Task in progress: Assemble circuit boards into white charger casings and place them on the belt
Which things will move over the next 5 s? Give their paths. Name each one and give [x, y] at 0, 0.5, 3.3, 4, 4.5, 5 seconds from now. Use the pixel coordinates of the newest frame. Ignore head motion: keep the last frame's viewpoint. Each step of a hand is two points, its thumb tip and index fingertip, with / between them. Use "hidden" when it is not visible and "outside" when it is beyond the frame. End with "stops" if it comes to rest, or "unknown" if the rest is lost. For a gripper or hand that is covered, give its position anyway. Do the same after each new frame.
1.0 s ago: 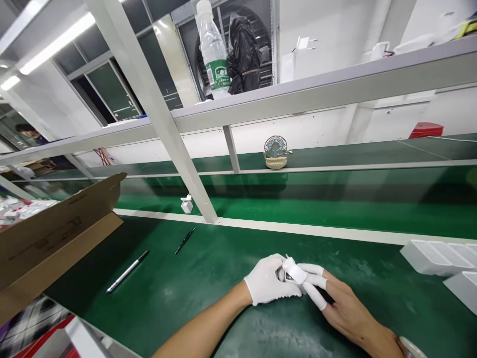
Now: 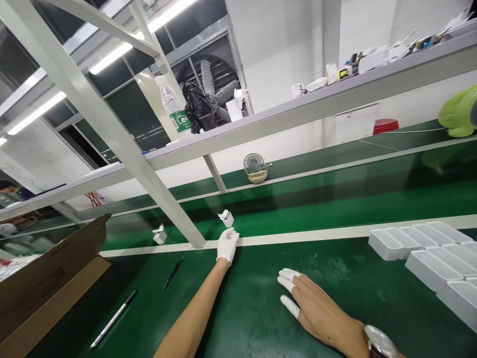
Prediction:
empty white charger casing: [381, 244] [381, 244] [381, 244] [381, 244] [314, 248] [261, 252]
left hand: [239, 233]/[235, 229] [293, 265]/[290, 257] [268, 246]/[258, 270] [367, 248]/[366, 240] unknown
right hand: [288, 297]/[276, 279] [290, 299]/[282, 293] [280, 277]/[280, 274] [282, 270]/[282, 265] unknown

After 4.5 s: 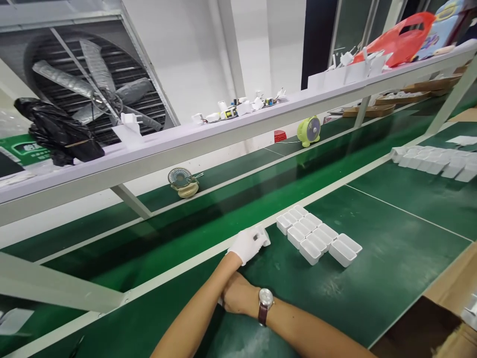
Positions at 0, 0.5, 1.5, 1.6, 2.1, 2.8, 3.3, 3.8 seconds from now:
empty white charger casing: [243, 255] [199, 284] [190, 295] [192, 296] [194, 292] [191, 289] [188, 294] [189, 298]

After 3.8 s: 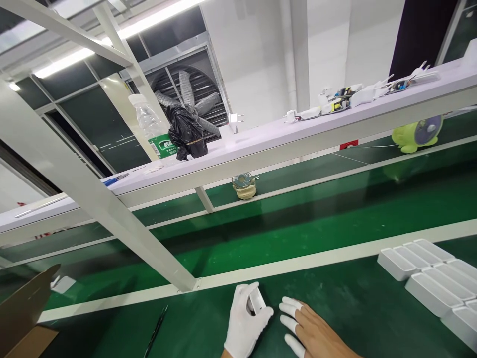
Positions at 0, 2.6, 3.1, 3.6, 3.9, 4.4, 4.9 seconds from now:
right hand: [294, 330]/[282, 320] [298, 347]/[283, 332] [302, 295]/[293, 283] [306, 310]/[301, 306] [309, 277]/[303, 264] [312, 281]/[302, 268] [302, 311]/[287, 296]

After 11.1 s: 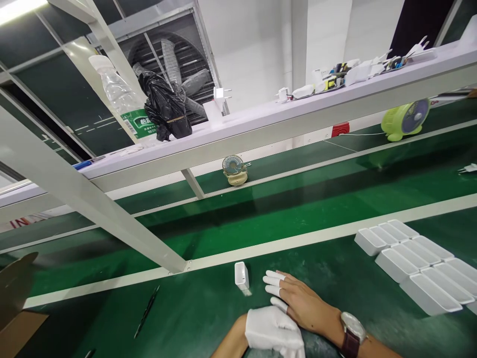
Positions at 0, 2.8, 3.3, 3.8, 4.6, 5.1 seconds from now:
circuit board with white plug cap: [469, 169] [469, 169] [469, 169] [469, 169] [341, 206] [294, 220]
left hand: [305, 332]/[313, 332] [301, 351]/outside [303, 343]/outside [304, 328]/outside [294, 327]/outside [295, 325]/[295, 355]

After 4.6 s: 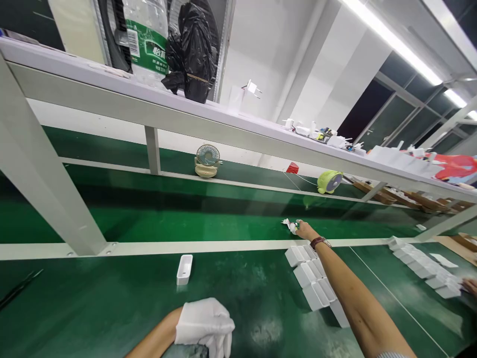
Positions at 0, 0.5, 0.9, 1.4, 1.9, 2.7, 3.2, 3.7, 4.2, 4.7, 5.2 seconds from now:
empty white charger casing: [184, 270] [184, 270] [184, 270] [184, 270] [184, 270] [184, 270] [183, 273] [193, 282] [201, 299] [203, 302] [205, 305]
circuit board with white plug cap: [281, 230] [258, 228] [246, 285] [253, 321] [266, 312] [256, 310] [252, 310] [253, 301] [235, 294] [225, 298] [219, 301]
left hand: [235, 324]/outside [235, 323]/[224, 355] [239, 325]/[232, 346] [242, 334]/[240, 285] [244, 313]/[248, 294] [247, 325]/[243, 287] [186, 291]/[175, 250] [202, 293]/[199, 270] [202, 300]/[208, 285] [206, 303]/[205, 308] [211, 305]/[202, 311]

